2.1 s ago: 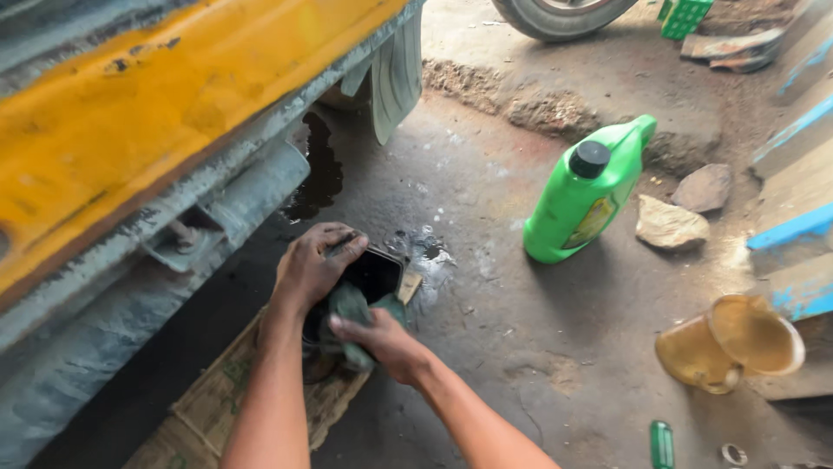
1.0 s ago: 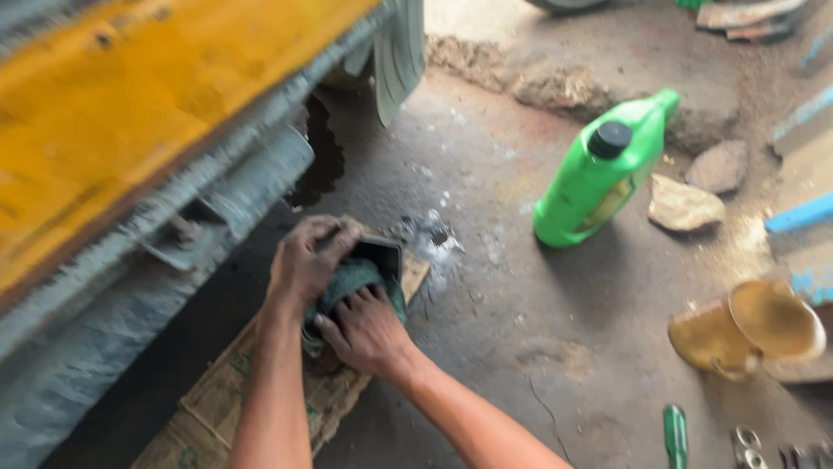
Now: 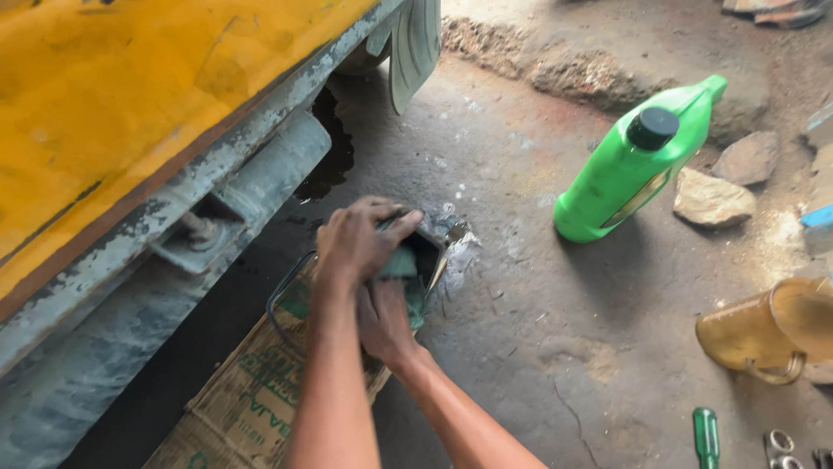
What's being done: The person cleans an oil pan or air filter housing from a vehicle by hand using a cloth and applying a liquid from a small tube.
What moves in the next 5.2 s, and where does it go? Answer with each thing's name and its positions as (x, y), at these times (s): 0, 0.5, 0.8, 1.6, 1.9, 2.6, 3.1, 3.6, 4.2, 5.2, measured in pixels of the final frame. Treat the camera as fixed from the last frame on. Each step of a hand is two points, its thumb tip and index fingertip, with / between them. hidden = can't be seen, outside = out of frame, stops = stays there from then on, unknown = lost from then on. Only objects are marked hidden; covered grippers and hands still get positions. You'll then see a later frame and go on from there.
black metal engine cover: (400, 258) (363, 275) (368, 279) (393, 278) (391, 274) (363, 277) (365, 275) (375, 277) (373, 289) (377, 289)
green cloth rag: (401, 274) (382, 254) (380, 269) (389, 263) (380, 263) (344, 288) (347, 268) (359, 273) (375, 282) (379, 294)
left hand: (421, 218)/(399, 211) (364, 217)/(359, 212) (377, 215)/(370, 213) (425, 223)/(409, 218) (415, 220)/(404, 217) (362, 213)/(362, 212) (362, 209)/(362, 211) (376, 223)/(368, 214) (376, 223)/(373, 219) (412, 225)/(390, 217)
right hand: (353, 282)/(360, 275) (344, 251)/(343, 263) (362, 296)/(376, 293) (382, 291)/(384, 274) (372, 292)/(373, 279) (367, 323)/(353, 312) (347, 308)/(346, 308) (335, 312)/(321, 297) (385, 324)/(386, 313) (399, 320)/(408, 305)

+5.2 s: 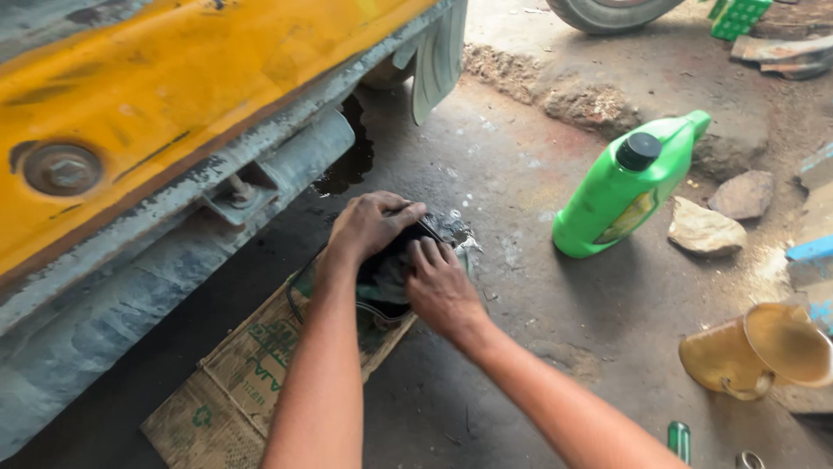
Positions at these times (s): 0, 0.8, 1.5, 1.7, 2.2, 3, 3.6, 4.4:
black metal engine cover: (393, 264) (413, 259) (407, 260) (408, 258) (406, 264) (405, 265) (401, 256) (384, 247)
green cloth rag: (394, 274) (429, 248) (430, 252) (434, 256) (486, 239) (454, 269) (422, 298) (405, 263)
left hand: (426, 208)/(408, 203) (445, 202)/(425, 195) (436, 204)/(417, 195) (433, 198)/(419, 191) (429, 207)/(415, 202) (418, 204)/(402, 199) (402, 200)/(392, 197) (388, 187)/(376, 183)
right hand: (411, 297)/(420, 285) (454, 282)/(441, 253) (443, 277)/(427, 255) (423, 307)/(413, 287) (452, 277)/(442, 254) (442, 290)/(444, 289) (359, 340)/(354, 287) (397, 304)/(400, 300)

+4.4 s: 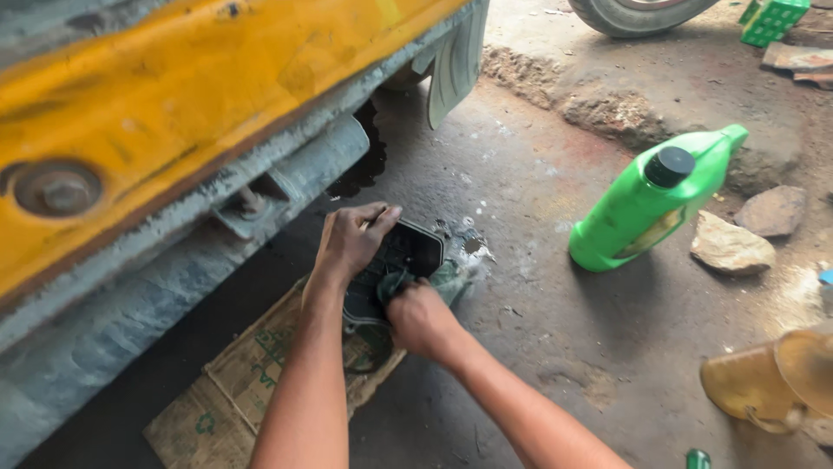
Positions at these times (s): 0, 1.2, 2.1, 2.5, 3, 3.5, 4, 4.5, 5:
black metal engine cover: (391, 268) (408, 258) (397, 266) (398, 256) (395, 262) (392, 261) (389, 264) (394, 267) (398, 267)
green cloth rag: (410, 284) (409, 267) (389, 258) (390, 250) (381, 255) (376, 255) (374, 261) (384, 258) (371, 277)
left hand: (398, 208)/(386, 202) (414, 204)/(402, 199) (398, 210)/(388, 204) (397, 201)/(391, 197) (389, 208)/(384, 204) (392, 207)/(384, 203) (393, 208)/(386, 202) (396, 211)/(388, 205) (407, 214)/(395, 204)
right hand: (399, 326)/(403, 322) (392, 284)/(396, 272) (374, 268)/(373, 260) (378, 276)/(376, 260) (365, 284)/(363, 274) (359, 278)/(356, 266) (375, 286)/(367, 265) (383, 283)/(374, 253) (377, 304)/(356, 286)

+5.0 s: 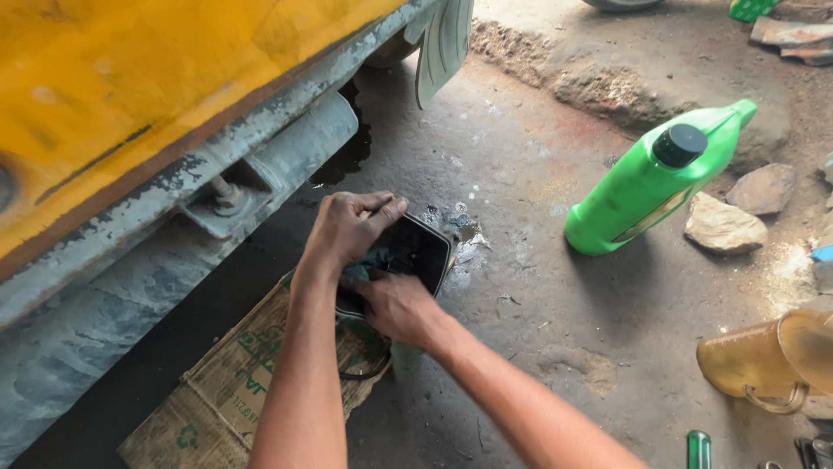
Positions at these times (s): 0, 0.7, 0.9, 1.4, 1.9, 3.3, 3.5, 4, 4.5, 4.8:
black metal engine cover: (396, 262) (417, 261) (406, 267) (424, 279) (423, 283) (444, 242) (359, 265) (286, 284) (408, 319) (433, 342)
green cloth rag: (367, 274) (397, 279) (396, 286) (413, 297) (448, 259) (571, 395) (628, 391) stops
black rubber gasket ring: (345, 335) (345, 335) (345, 335) (345, 335) (345, 335) (345, 335) (345, 335) (418, 303) (540, 302) (519, 303)
left hand: (404, 203)/(390, 193) (435, 205)/(422, 197) (426, 199)/(411, 189) (437, 210)/(421, 199) (435, 205)/(415, 196) (399, 245)/(400, 206) (318, 282)/(290, 254) (261, 323)/(224, 318) (357, 302)/(337, 279) (388, 289)/(345, 260)
right hand: (374, 302)/(350, 283) (401, 310)/(385, 288) (403, 317)/(399, 307) (413, 319)/(417, 314) (459, 276)/(453, 265) (557, 364)/(546, 357) (534, 338)/(527, 321) (484, 304)/(480, 284) (590, 244)/(565, 249) (556, 241)/(532, 253)

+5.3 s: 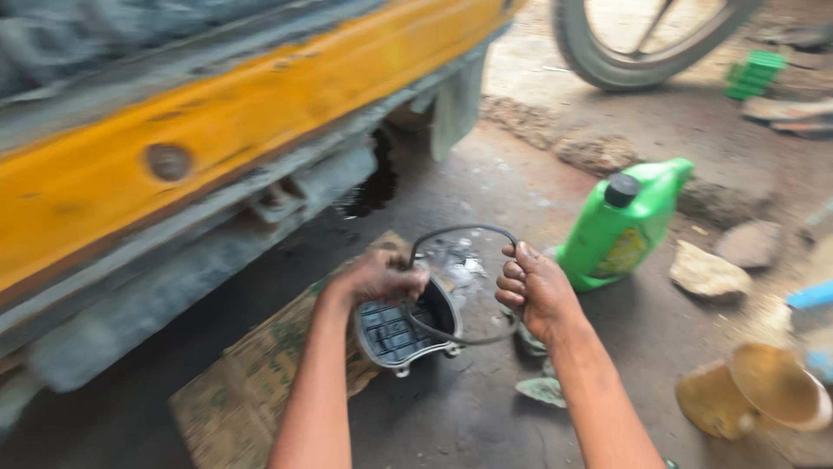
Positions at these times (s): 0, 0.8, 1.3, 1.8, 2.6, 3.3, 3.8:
black metal engine cover: (405, 320) (405, 320) (405, 320) (405, 320) (405, 320) (409, 292) (401, 288)
green cloth rag: (539, 365) (539, 365) (539, 365) (532, 335) (536, 318) (489, 319) (469, 305)
black rubber gasket ring: (465, 285) (407, 300) (393, 254) (277, 340) (286, 340) stops
left hand: (426, 270)/(420, 275) (396, 249)/(392, 245) (341, 224)/(347, 221) (236, 344)/(223, 356) (536, 261)/(528, 254) (380, 250)/(357, 253) (378, 250)/(360, 266)
right hand: (518, 240)/(504, 249) (456, 316)/(466, 325) (504, 293)/(508, 294) (528, 302)/(535, 292) (547, 283)/(544, 269) (485, 277)/(479, 283) (448, 264)/(450, 259)

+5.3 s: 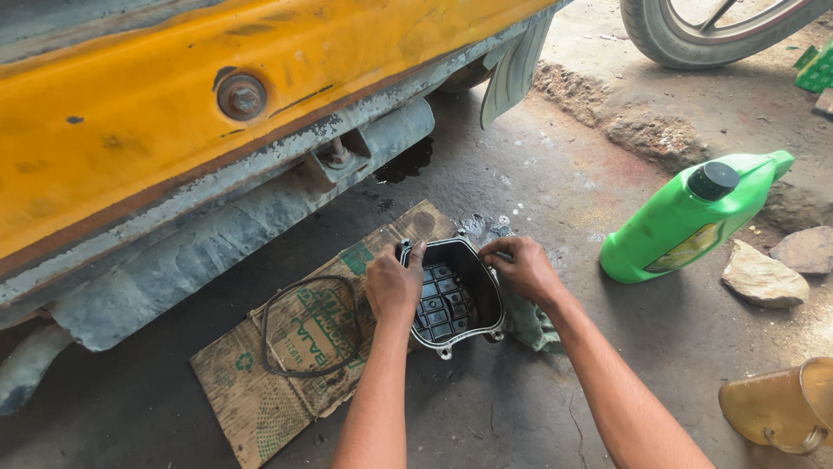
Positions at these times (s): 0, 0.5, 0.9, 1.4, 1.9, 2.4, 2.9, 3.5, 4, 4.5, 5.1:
black metal engine cover: (452, 293) (452, 292) (452, 292) (456, 292) (447, 306) (411, 260) (402, 242) (422, 250) stops
green cloth rag: (526, 317) (528, 320) (529, 323) (543, 331) (562, 351) (540, 315) (494, 284) stops
left hand: (423, 243)/(405, 258) (422, 241)/(402, 252) (423, 242)/(401, 247) (426, 243)/(406, 244) (415, 254)/(399, 258) (370, 248)/(354, 250) (379, 217)/(357, 214) (386, 215)/(391, 208) stops
right hand: (485, 259)/(481, 252) (484, 255)/(487, 249) (483, 264)/(481, 259) (497, 284)/(502, 282) (502, 324)/(506, 317) (451, 255)/(453, 251) (482, 244)/(486, 230) (462, 214)/(459, 213) (463, 215)/(459, 221) (463, 214)/(466, 214) (458, 223)/(459, 215)

